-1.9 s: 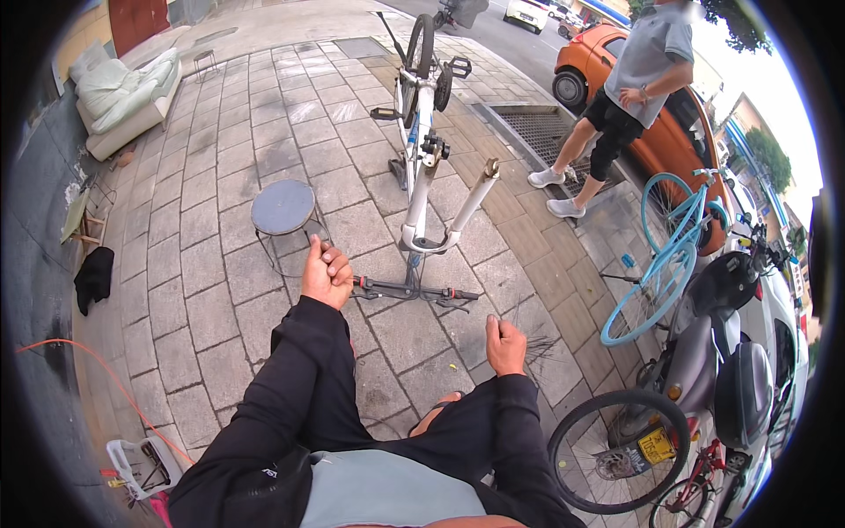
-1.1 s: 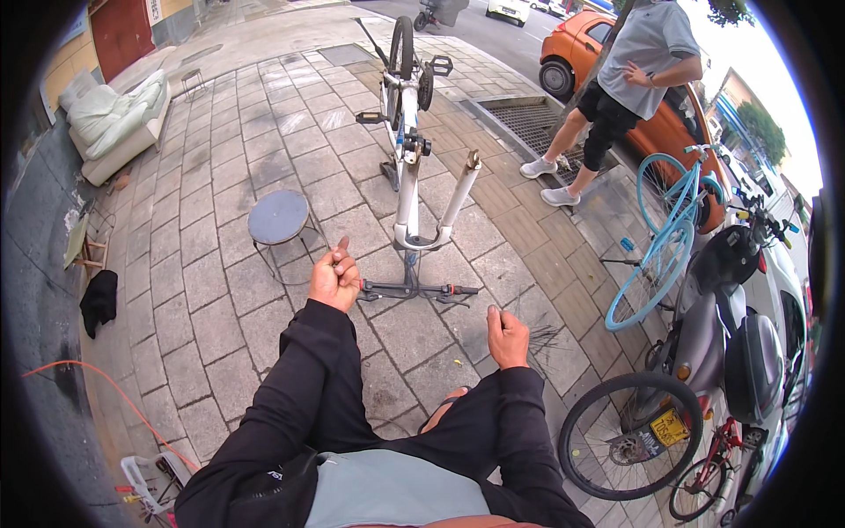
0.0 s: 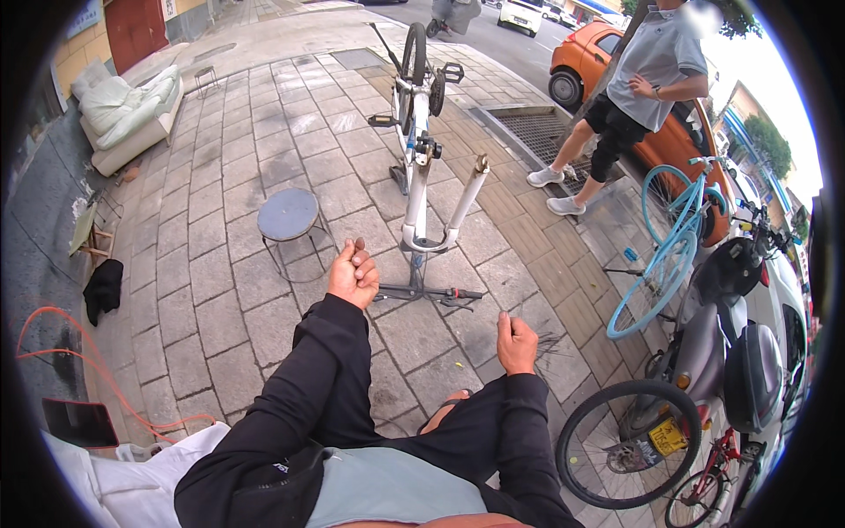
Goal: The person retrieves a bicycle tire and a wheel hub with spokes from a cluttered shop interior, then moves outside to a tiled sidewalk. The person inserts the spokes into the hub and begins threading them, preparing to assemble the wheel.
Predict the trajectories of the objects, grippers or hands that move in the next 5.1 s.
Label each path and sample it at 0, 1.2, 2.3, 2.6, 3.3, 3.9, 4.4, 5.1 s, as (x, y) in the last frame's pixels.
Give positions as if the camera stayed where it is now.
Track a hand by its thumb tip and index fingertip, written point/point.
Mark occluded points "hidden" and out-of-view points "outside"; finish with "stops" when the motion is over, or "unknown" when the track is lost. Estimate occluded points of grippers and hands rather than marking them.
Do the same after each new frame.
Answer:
left hand: (349, 240)/(360, 244) (334, 240)/(349, 249) (259, 259)/(275, 265) (278, 259)/(292, 268) (368, 269)/(374, 279) (398, 304)/(395, 314) (453, 313)/(448, 319) (511, 403)/(505, 398)
right hand: (504, 315)/(509, 331) (502, 301)/(504, 309) (468, 289)/(480, 301) (483, 302)/(492, 317) (472, 321)/(480, 336) (448, 326)/(450, 337) (502, 477)/(503, 483) (458, 508)/(449, 516)

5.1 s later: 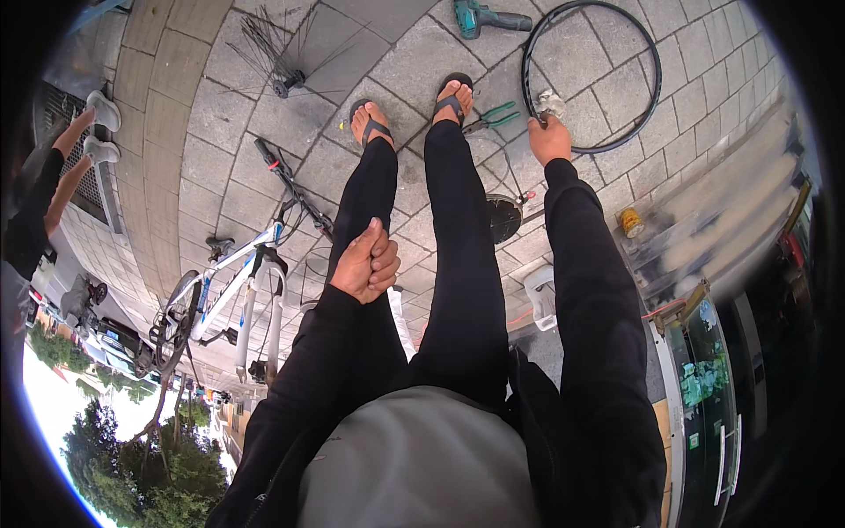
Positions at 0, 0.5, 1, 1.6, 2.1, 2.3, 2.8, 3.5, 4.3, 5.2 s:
black bicycle wheel rim: (590, 77) (586, 79) (676, 141) (683, 301) (690, 285) (696, 279) (739, 280) (762, 329) (753, 325) (798, 256)
left hand: (373, 217)/(373, 252) (380, 195)/(377, 233) (402, 188)/(390, 236) (790, 227)/(783, 265) unknown
right hand: (532, 118)/(543, 116) (514, 89)/(527, 94) (645, 178)/(642, 184) (646, 299)/(636, 297) (659, 275)/(649, 273) (669, 266)/(658, 264) (717, 267)/(706, 265) (747, 322)/(747, 319) (759, 309)/(756, 305) (804, 242)/(805, 227)

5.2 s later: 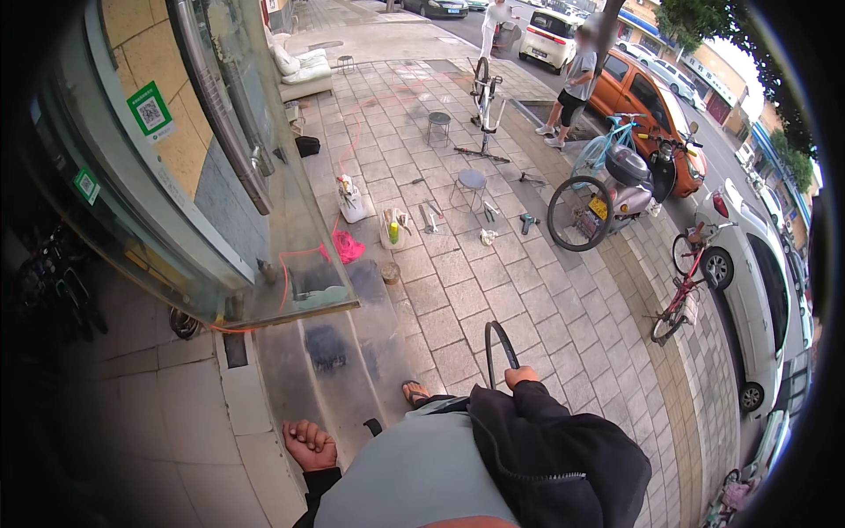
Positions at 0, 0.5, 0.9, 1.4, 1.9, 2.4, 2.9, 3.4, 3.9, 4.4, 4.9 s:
black bicycle wheel rim: (500, 356) (450, 335) (458, 343) (462, 349) (457, 347) (436, 338) (428, 332) (443, 339) (435, 352) (438, 381) (432, 416)
left hand: (282, 420)/(293, 434) (280, 433)/(291, 447) (285, 438)/(297, 450) (291, 427)/(302, 441) (291, 428)/(298, 432) (283, 424)/(287, 412) (292, 387)/(296, 367) (279, 381)/(289, 378) (251, 394)/(257, 408) (211, 370)/(210, 390) (231, 358)/(228, 375)
right hand: (511, 371)/(517, 374) (470, 356)/(478, 356) (477, 363)/(483, 362) (483, 370)/(488, 371) (478, 366)/(485, 366) (460, 354)/(466, 354) (453, 351)/(460, 351) (460, 359)/(468, 360) (454, 371)/(464, 372) (450, 402)/(464, 405) (445, 440)/(457, 445)

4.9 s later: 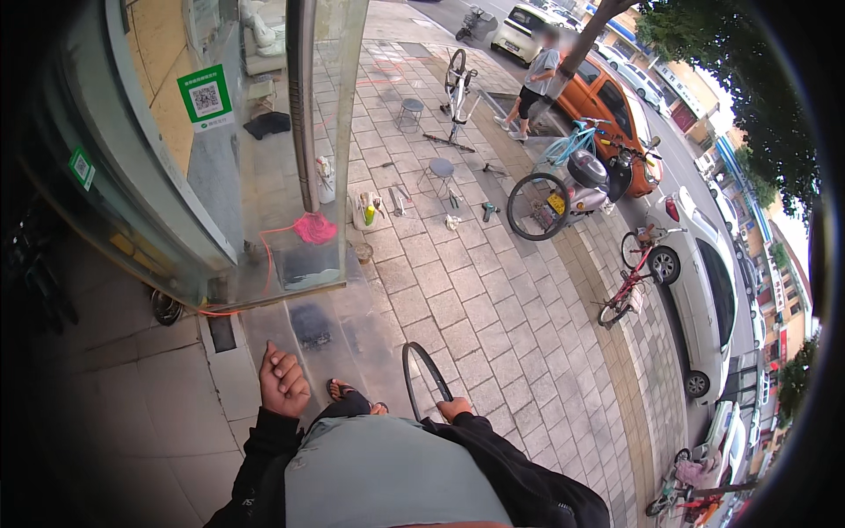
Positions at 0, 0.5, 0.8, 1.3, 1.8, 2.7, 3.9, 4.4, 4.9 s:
black bicycle wheel rim: (426, 383) (453, 403) (443, 408) (427, 406) (363, 384) (113, 312) (47, 224) (60, 190) (64, 171)
left hand: (269, 347)/(274, 364) (292, 379)/(306, 376) (282, 395)/(295, 389) (271, 399)/(275, 409) (164, 447)/(176, 464) (72, 401)/(77, 413) (43, 209)/(40, 218) (65, 171)/(60, 178) (73, 157)/(66, 165)
right hand: (440, 402)/(449, 406) (455, 425)/(461, 429) (444, 433)/(451, 434) (437, 428)/(444, 430) (387, 401)/(401, 401) (119, 315)/(129, 312) (73, 106)/(77, 101) (109, 75)/(111, 74) (107, 16)/(114, 18)

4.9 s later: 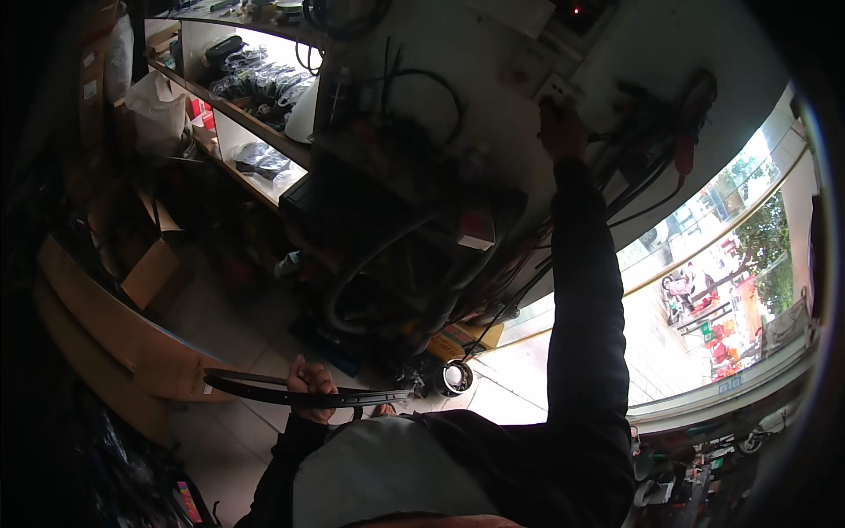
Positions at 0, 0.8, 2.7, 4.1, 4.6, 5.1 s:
black bicycle wheel rim: (309, 389) (314, 373) (280, 388) (195, 160) (192, 156) (189, 149)
left hand: (300, 357)/(302, 379) (305, 336)/(302, 357) (292, 335)/(290, 360) (157, 242)/(154, 249) (133, 249)/(131, 255) (133, 242)/(131, 248)
right hand: (542, 103)/(549, 116) (545, 104)/(562, 100) (563, 103)/(566, 93) (210, 156)/(214, 166) (204, 159)/(209, 166) (198, 153)/(202, 160)

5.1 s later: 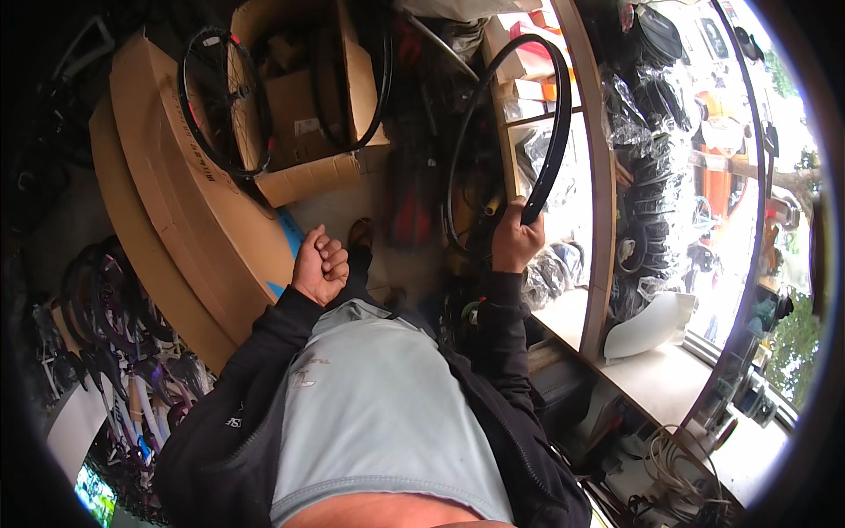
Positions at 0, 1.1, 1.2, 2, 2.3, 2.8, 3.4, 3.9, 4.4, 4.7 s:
black bicycle wheel rim: (508, 145) (514, 139) (518, 142) (516, 187) (471, 307) (456, 341) (457, 356) (462, 338) (461, 186) (370, 67)
left hand: (324, 223)/(319, 244) (336, 225)/(331, 247) (337, 226)/(332, 248) (408, 220)/(397, 244) (494, 249)/(475, 268) (473, 289)/(458, 306) (485, 316)/(467, 334) (489, 306)/(474, 325) (399, 215)/(378, 236) (330, 168)/(318, 192)
right hand: (522, 190)/(516, 199) (532, 176)/(527, 186) (533, 176)/(527, 186) (518, 226)/(514, 236) (465, 344)/(476, 341) (620, 504)/(625, 508) (619, 480)/(624, 483) (479, 383)/(483, 383) (554, 301)/(553, 309) (483, 154)/(481, 157)

